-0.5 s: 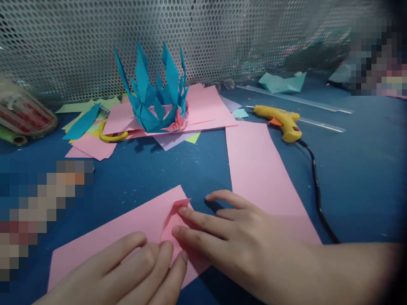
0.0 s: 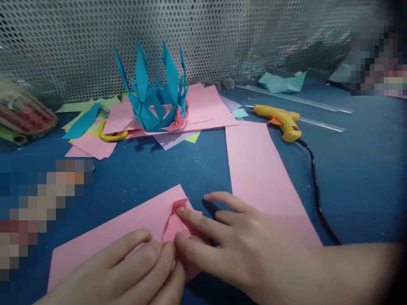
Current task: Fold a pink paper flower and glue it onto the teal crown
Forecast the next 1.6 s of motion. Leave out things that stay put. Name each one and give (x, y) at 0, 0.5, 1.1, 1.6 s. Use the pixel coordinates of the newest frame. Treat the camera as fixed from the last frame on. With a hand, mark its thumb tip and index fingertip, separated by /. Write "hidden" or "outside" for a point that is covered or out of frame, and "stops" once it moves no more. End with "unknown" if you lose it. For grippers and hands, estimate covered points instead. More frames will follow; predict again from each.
small folded pink paper: (176, 226) (175, 228) (182, 229) (179, 239)
right hand: (200, 246)/(181, 241) (207, 240)/(180, 227) (193, 228)/(181, 212) (187, 245)/(192, 254)

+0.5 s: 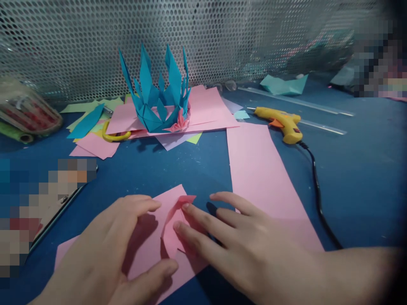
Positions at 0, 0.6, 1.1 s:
small folded pink paper: (176, 227) (183, 228) (180, 237)
left hand: (162, 253)/(155, 212) (160, 240)/(175, 227) (159, 243)/(165, 210)
right hand: (208, 239)/(181, 226) (194, 227)/(183, 211) (189, 243)/(193, 253)

